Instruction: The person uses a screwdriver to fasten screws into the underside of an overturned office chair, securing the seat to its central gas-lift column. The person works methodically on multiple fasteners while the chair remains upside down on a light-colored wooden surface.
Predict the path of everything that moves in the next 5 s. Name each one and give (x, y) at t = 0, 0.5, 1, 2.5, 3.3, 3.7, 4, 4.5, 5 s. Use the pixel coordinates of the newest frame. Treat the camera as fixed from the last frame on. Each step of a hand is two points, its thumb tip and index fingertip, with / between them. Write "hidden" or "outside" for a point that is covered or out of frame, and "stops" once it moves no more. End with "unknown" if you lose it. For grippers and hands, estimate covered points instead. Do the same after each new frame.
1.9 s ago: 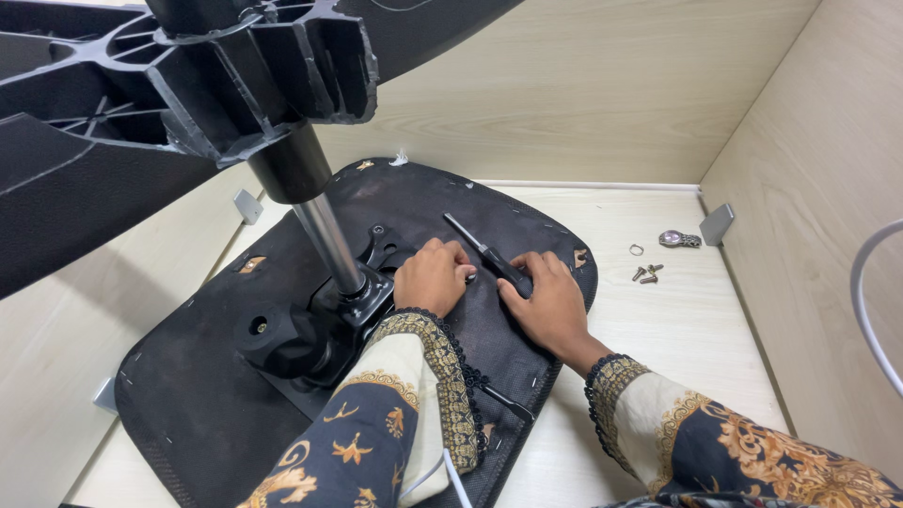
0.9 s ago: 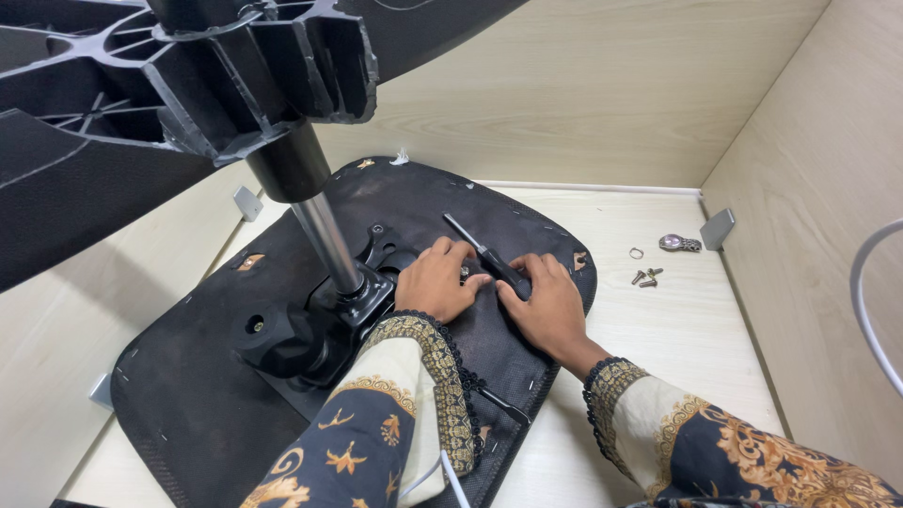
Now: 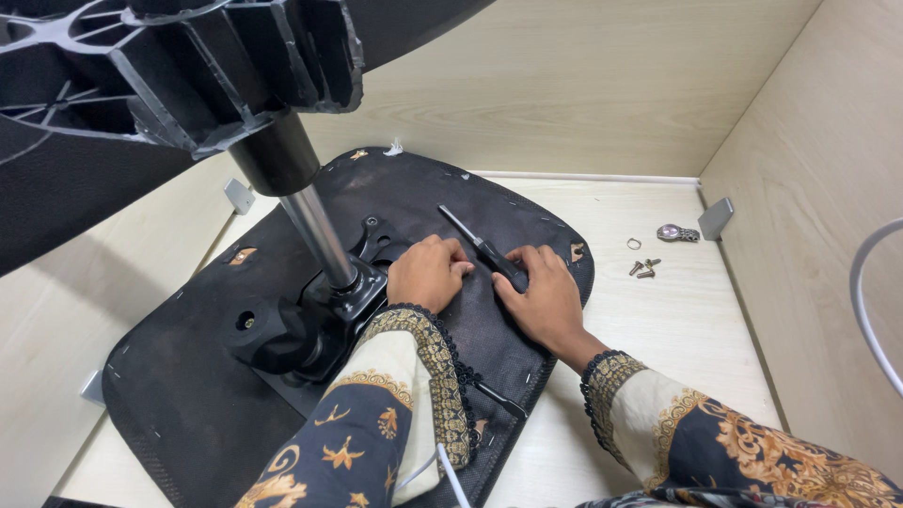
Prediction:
left hand: (472, 266)/(459, 265) (463, 264)/(462, 258) (470, 268)/(455, 251) (469, 259)/(453, 257) (462, 261)/(459, 259) (474, 259)/(452, 257) (466, 262)/(467, 258) (478, 267)/(460, 252) (482, 269)/(460, 243)

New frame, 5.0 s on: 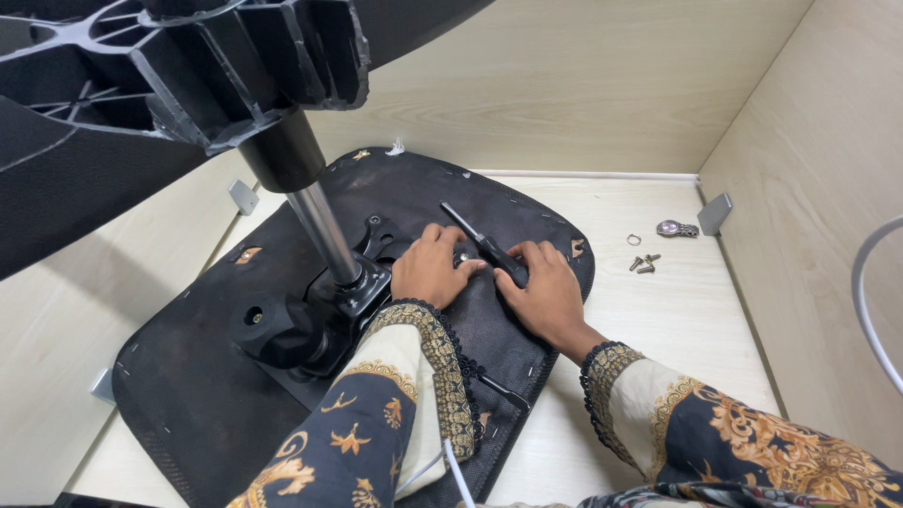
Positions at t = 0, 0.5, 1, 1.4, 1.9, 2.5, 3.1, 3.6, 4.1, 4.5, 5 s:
left hand: (482, 264)/(460, 239) (472, 265)/(460, 244) (477, 267)/(466, 243) (468, 259)/(454, 250) (461, 262)/(463, 258) (479, 262)/(450, 258) (473, 259)/(453, 256) (467, 260)/(460, 259) (471, 270)/(468, 263) (459, 262)/(465, 262) (475, 266)/(456, 259)

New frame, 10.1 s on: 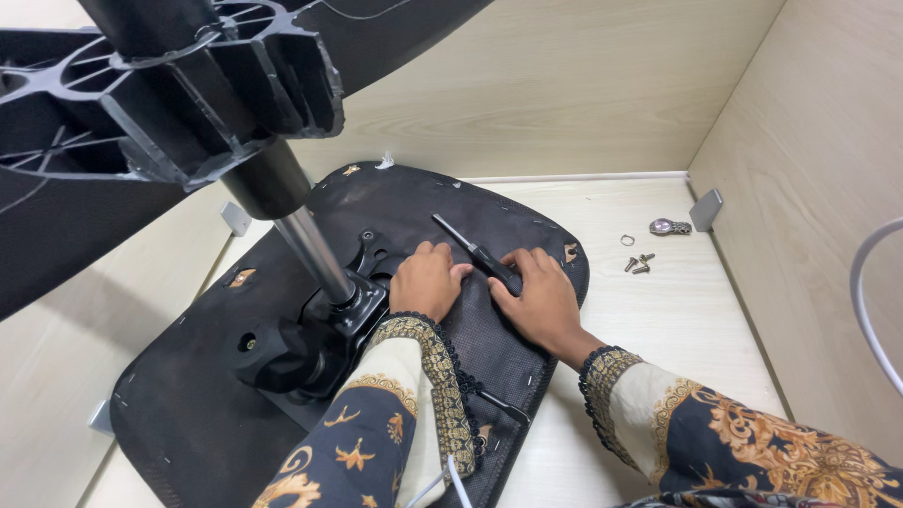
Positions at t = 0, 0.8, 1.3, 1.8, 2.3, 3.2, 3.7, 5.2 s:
left hand: (468, 266)/(446, 266) (460, 274)/(462, 268) (463, 276)/(465, 268) (475, 278)/(456, 263) (474, 276)/(454, 265) (468, 271)/(445, 267) stops

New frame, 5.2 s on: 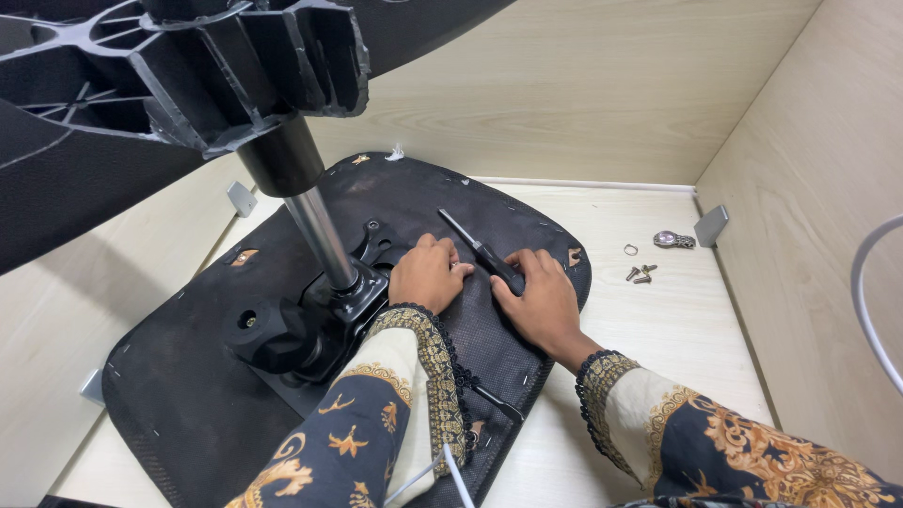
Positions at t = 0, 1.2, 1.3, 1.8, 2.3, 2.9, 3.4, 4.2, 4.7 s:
black-handled screwdriver: hidden (525, 269) (525, 269) (525, 269) (525, 269) (525, 269) (525, 269) (507, 266) (488, 277)
small metal screw: (454, 265) (541, 235) (586, 225) (619, 225) (606, 233) (647, 256) (683, 277) stops
left hand: (470, 269)/(451, 262) (531, 241)/(527, 230) (567, 236)/(563, 222) (603, 228)/(601, 218) (578, 237)/(581, 226) (562, 242)/(567, 225) (526, 259)/(521, 247) (488, 280)/(463, 239) (468, 281)/(475, 280)
right hand: (495, 282)/(510, 265) (538, 239)/(537, 246) (572, 225)/(558, 243) (606, 222)/(593, 223) (586, 238)/(586, 230) (571, 244)/(565, 229) (528, 270)/(524, 261) (507, 289)/(532, 278) (493, 294)/(507, 285)

